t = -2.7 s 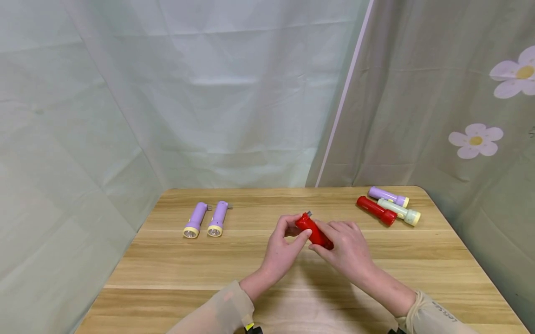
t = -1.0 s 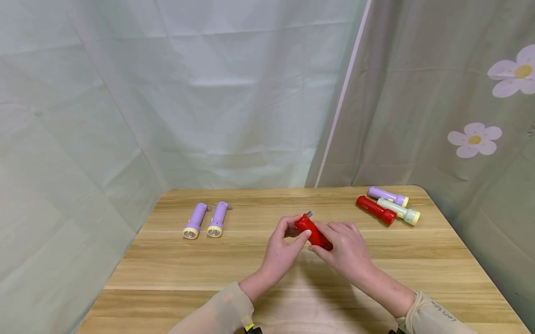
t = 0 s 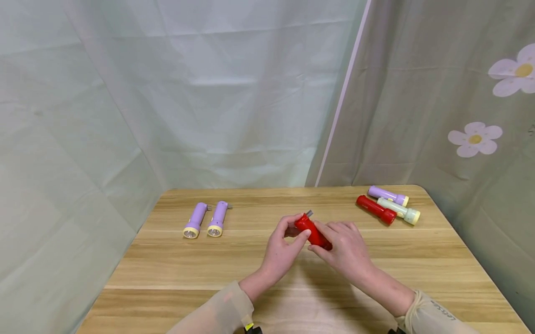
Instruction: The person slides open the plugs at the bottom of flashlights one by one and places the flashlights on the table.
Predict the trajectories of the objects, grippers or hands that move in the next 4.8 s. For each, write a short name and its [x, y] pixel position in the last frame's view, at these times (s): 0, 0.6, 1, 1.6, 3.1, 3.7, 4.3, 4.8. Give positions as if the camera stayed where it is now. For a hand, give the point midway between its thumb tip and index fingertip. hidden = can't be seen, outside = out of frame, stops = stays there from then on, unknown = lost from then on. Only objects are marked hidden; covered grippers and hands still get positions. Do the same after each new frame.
red flashlight: [313, 232] [312, 232] [312, 231] [313, 232] [311, 231] [312, 226] [304, 223] [303, 224]
right hand: [302, 237] [301, 236] [302, 237] [302, 238] [300, 237] [301, 232] [292, 229] [291, 229]

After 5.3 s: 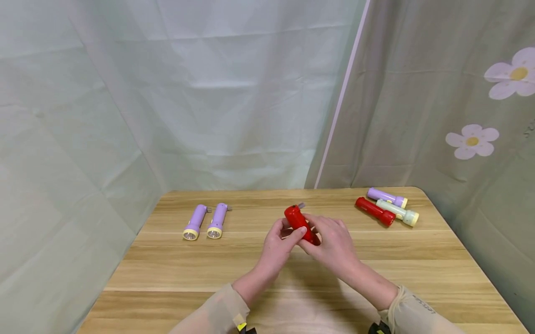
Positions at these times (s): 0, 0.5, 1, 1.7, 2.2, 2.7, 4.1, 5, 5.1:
red flashlight: [301, 225] [294, 229] [280, 229] [251, 221] [242, 217] stops
left hand: [293, 224] [285, 224] [271, 224] [242, 215] [235, 212] [233, 214] [232, 211] [278, 222] [283, 227]
right hand: [290, 229] [294, 231] [297, 237] [303, 241] [306, 242] [313, 244] [328, 238] [357, 215] [360, 213]

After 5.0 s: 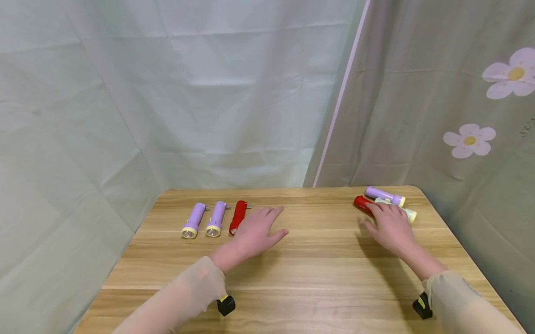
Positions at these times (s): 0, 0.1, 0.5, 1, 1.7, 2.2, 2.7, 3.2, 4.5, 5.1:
red flashlight: [368, 206] [368, 206] [368, 206] [368, 206] [370, 208] [368, 217] [367, 218] [367, 218] [366, 220] [357, 214]
left hand: [277, 220] [282, 225] [304, 250] [323, 268] stops
right hand: [356, 213] [358, 211] [365, 207] [363, 207] [364, 209] [363, 219] [360, 220] [361, 223] [360, 223] [350, 216]

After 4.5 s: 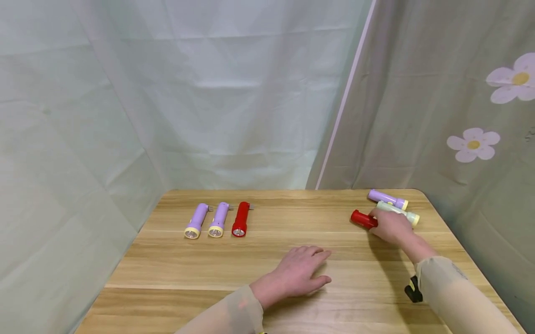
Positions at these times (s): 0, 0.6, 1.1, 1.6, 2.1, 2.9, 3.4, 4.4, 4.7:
red flashlight: [369, 223] [360, 216] [345, 220] [335, 225] [322, 228] [313, 227] stops
left hand: [323, 266] [310, 259] [297, 243] [291, 229] [294, 217] [296, 215] [295, 216] [295, 221] [294, 222]
right hand: [362, 225] [353, 218] [336, 223] [323, 229] [311, 234] [302, 234] stops

